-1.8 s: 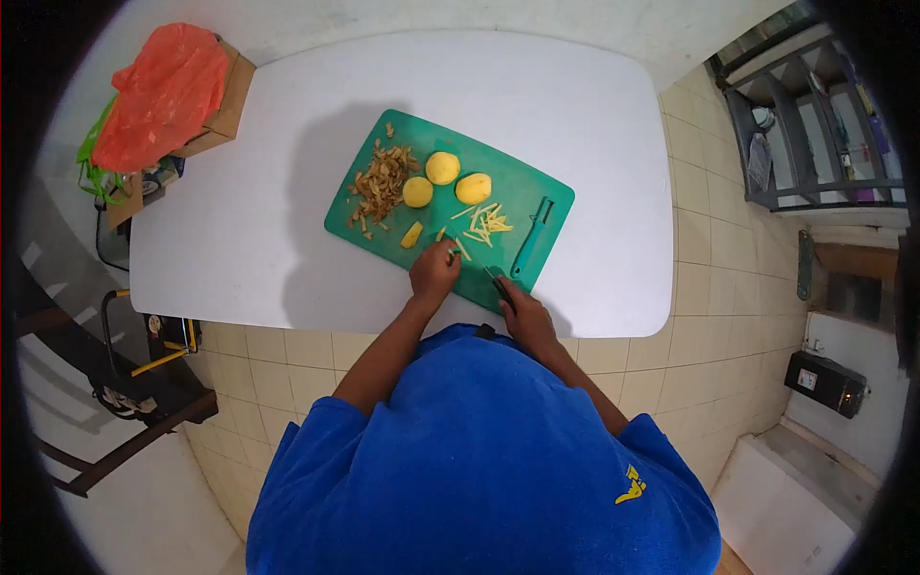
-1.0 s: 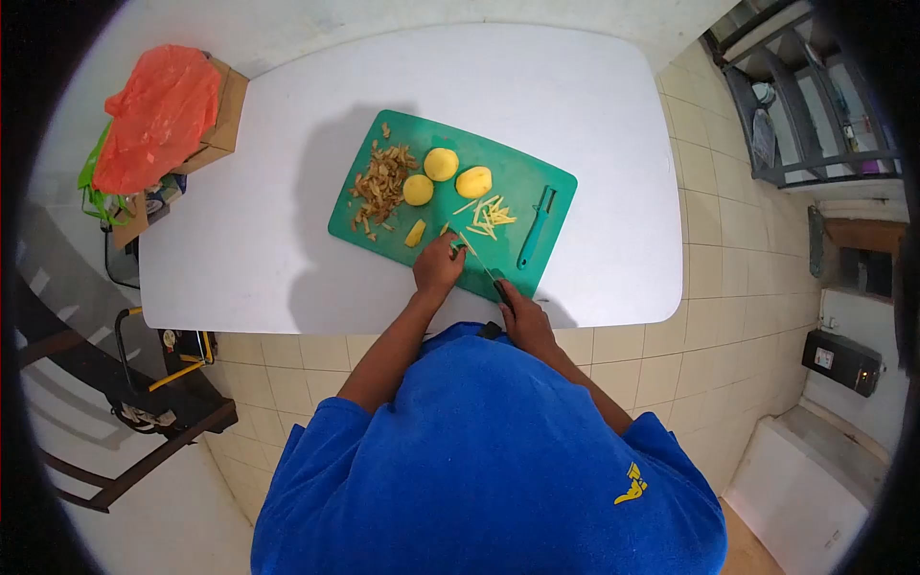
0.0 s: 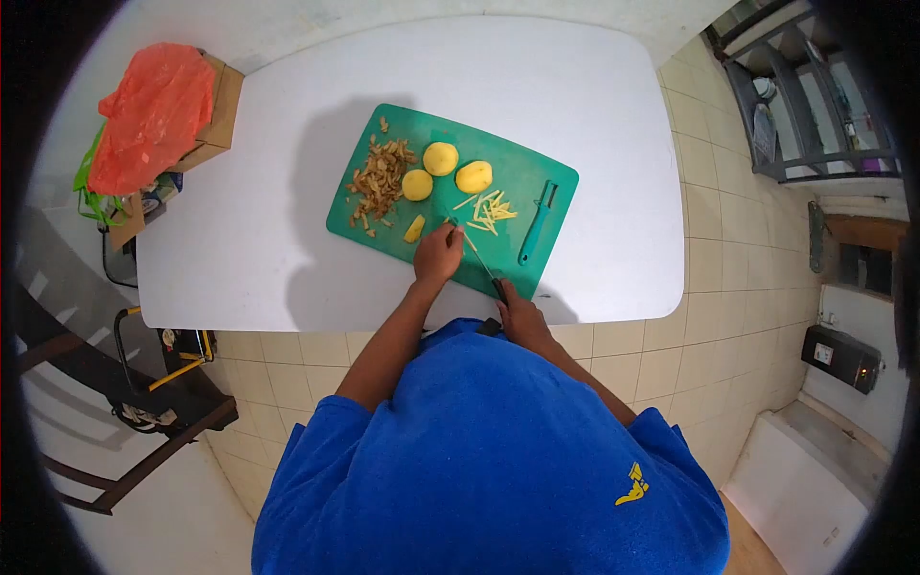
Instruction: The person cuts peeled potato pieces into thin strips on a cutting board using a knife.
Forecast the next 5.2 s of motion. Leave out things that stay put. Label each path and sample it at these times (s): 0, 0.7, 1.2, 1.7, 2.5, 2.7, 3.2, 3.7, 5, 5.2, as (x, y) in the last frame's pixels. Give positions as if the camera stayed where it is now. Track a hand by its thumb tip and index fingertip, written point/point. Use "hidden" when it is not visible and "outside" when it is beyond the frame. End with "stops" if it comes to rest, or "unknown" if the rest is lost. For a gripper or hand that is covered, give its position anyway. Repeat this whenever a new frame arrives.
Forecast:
kitchen knife with black handle: (484, 266) (485, 267) (486, 265) (489, 268) (528, 253) (533, 247) (510, 207) (513, 205) (531, 213) (532, 215)
thin potato slice: (469, 240) (471, 243) (462, 248) (457, 247) (479, 261) (485, 254) (487, 262) (485, 270) (458, 241) (467, 232)
left hand: (464, 233)/(455, 237) (467, 230)/(460, 242) (466, 229)/(457, 239) (437, 243)/(434, 247) (471, 252)/(471, 250) (480, 257)/(479, 248) (485, 264)/(484, 261) (487, 271)/(484, 267) (455, 248)/(450, 246) (463, 242)/(459, 238)
right hand: (499, 303)/(504, 280) (500, 303)/(507, 290) (499, 301)/(509, 291) (512, 312)/(521, 304) (538, 301)/(546, 299) (533, 296)/(542, 297) (489, 272)/(505, 250) (493, 268)/(506, 254) (522, 263)/(531, 261) (525, 266)/(532, 265)

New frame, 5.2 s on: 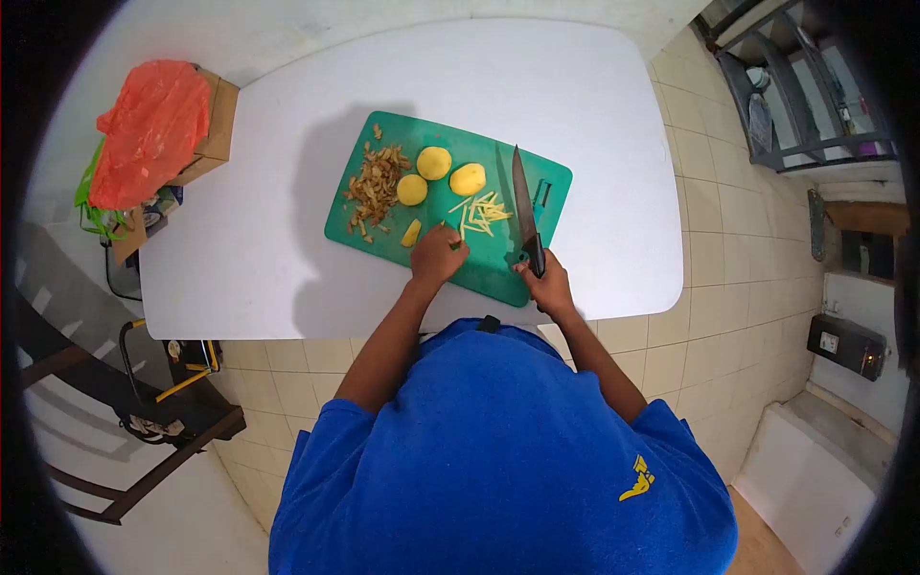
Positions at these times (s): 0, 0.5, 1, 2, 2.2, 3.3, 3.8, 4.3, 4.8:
kitchen knife with black handle: (526, 214) (523, 221) (484, 254) (460, 256) (460, 256) (468, 256) (493, 261) (514, 259) (514, 251)
thin potato slice: (440, 233) (440, 233) (440, 233) (440, 233) (447, 240) (449, 239) (453, 249) (462, 247) (464, 244)
left hand: (459, 245)/(455, 241) (443, 239)/(431, 233) (450, 262)/(441, 247) (450, 251)/(444, 238) (450, 238)/(441, 245) (446, 238)/(440, 247) (455, 249)/(436, 243) (459, 251)/(456, 238) (449, 250)/(454, 232)
right hand: (521, 266)/(529, 264) (519, 275)/(528, 271) (505, 285)/(517, 283) (480, 299)/(493, 293) (479, 299)/(493, 293) (490, 294)/(502, 289) (512, 301)/(525, 297) (528, 305)/(538, 304) (527, 297)/(536, 298)

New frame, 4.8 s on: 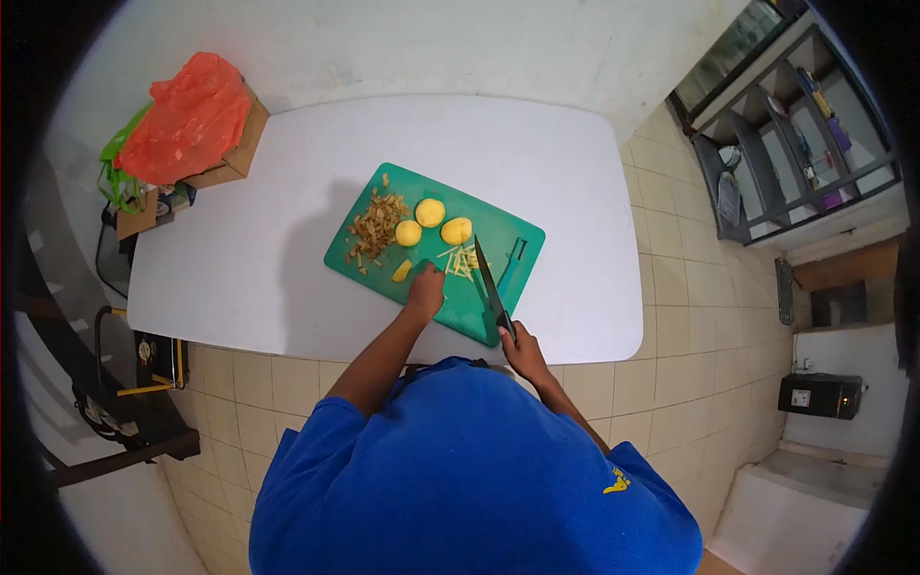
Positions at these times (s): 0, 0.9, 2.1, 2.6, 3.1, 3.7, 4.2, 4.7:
kitchen knife with black handle: (492, 290) (458, 223) (491, 248) (497, 263) (497, 273) (495, 282) (467, 303) (460, 313)
thin potato slice: hidden hidden hidden hidden hidden (404, 258) (440, 289) (441, 289)
left hand: (434, 290)/(440, 274) (454, 272)/(455, 272) (407, 278)/(402, 264) (410, 281)/(402, 270) (405, 274)/(401, 265) (406, 267)/(399, 262) (439, 299)/(430, 292) (439, 293)/(432, 292)
right hand: (500, 330)/(508, 334) (461, 276)/(469, 258) (494, 297)/(499, 280) (499, 314)/(505, 301) (499, 324)/(505, 312) (499, 328)/(506, 321) (485, 334)/(497, 333) (471, 342)/(483, 339)

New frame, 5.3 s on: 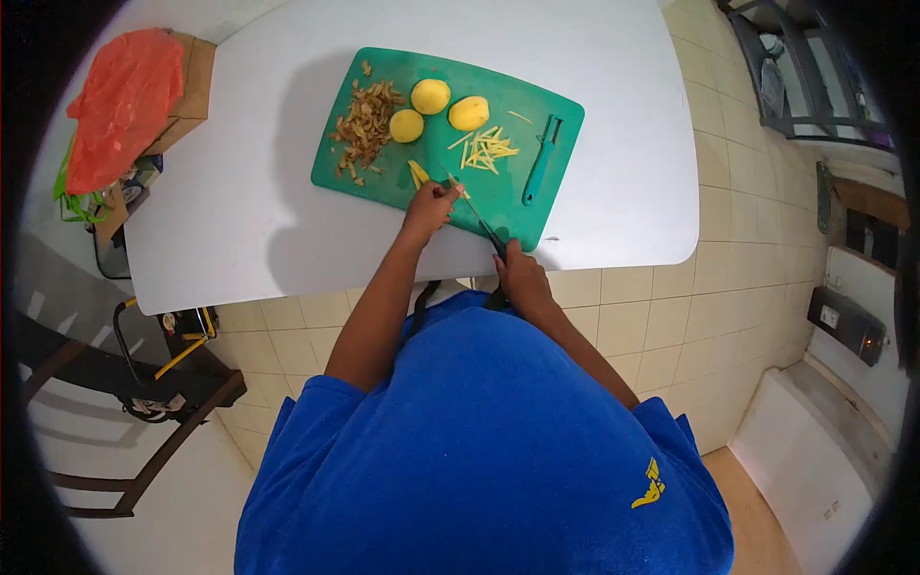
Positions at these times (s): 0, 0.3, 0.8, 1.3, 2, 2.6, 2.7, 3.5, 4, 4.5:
kitchen knife with black handle: (479, 217) (480, 218) (481, 217) (481, 202) (468, 208) (467, 208) (466, 206) (488, 200) (491, 198) (500, 177)
left hand: (463, 186)/(448, 201) (462, 186)/(444, 199) (459, 218)/(455, 188) (457, 218)/(448, 189) (454, 222)/(448, 192) (465, 193)/(442, 201) (465, 194)/(442, 203) (467, 224)/(452, 191) (418, 187)/(408, 156) (400, 197)/(390, 179)
right hand: (495, 258)/(510, 253) (495, 259)/(510, 254) (495, 253)/(512, 249) (500, 248)/(516, 244) (490, 253)/(505, 249) (487, 253)/(504, 248) (488, 252)/(504, 250) (501, 243)/(518, 239) (511, 241)/(527, 236) (517, 228)/(533, 224)

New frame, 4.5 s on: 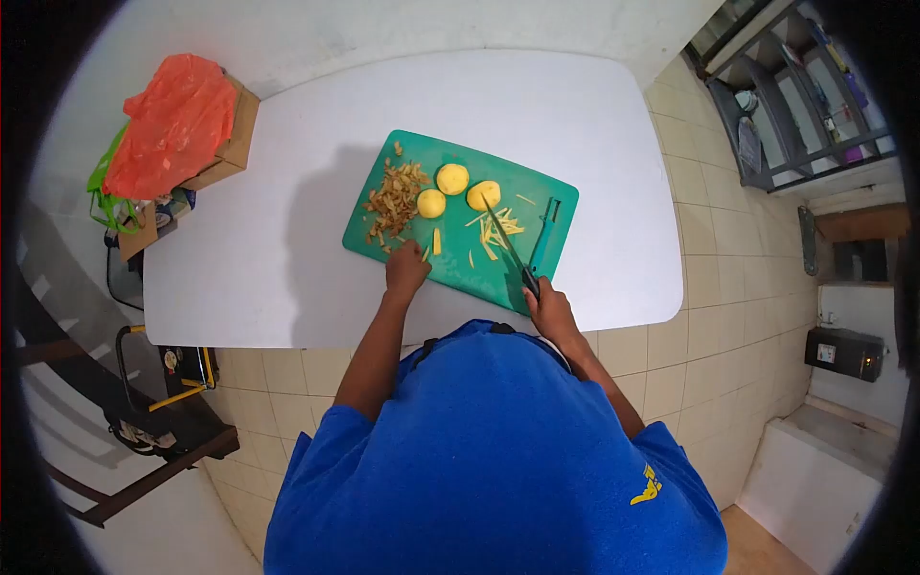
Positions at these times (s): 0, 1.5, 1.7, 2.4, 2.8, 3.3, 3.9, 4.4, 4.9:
kitchen knife with black handle: (510, 249) (490, 286) (492, 287) (477, 291) stops
thin potato slice: (425, 254) (464, 261) stops
left hand: (422, 265)/(415, 249) (459, 271)/(455, 263) (455, 275)/(451, 266) (459, 277)/(455, 271) (460, 276)/(455, 270) (459, 274)/(455, 268) (456, 275)/(454, 269) (465, 269)/(454, 270) (468, 270)/(452, 273)
right hand: (525, 292)/(538, 289) (498, 325)/(513, 328) (500, 327)/(515, 331) (489, 329)/(503, 331) (488, 328)/(501, 330) (484, 329)/(497, 331) stops

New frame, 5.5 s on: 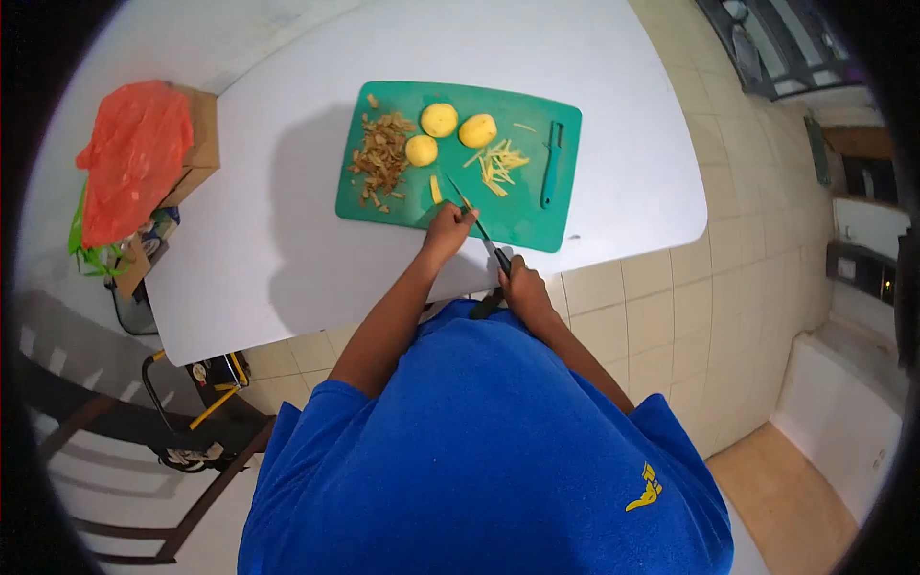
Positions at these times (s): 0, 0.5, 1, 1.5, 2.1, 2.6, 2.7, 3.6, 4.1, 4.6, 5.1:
kitchen knife with black handle: (482, 230) (480, 222) (491, 217) (504, 208) (491, 223) (516, 204) (516, 206) (509, 216) (492, 220) stops
left hand: (477, 215)/(457, 225) (468, 235)/(459, 205) (477, 237)/(473, 200) (481, 234)/(473, 198) (435, 194)/(420, 190) (438, 196)/(429, 190) (441, 196)/(432, 192) (478, 211)/(465, 203) (475, 211)/(473, 210) (483, 204)/(476, 213) (481, 201)/(472, 214)
right hand: (498, 270)/(513, 270) (499, 261)/(514, 259) (506, 258)/(521, 257) (522, 246)/(536, 247) (520, 263)/(536, 256) (536, 245)/(552, 241) (534, 245)/(551, 243) (530, 256)/(545, 254) (513, 258)/(529, 254) (505, 264)/(521, 263) (514, 257)/(529, 255)

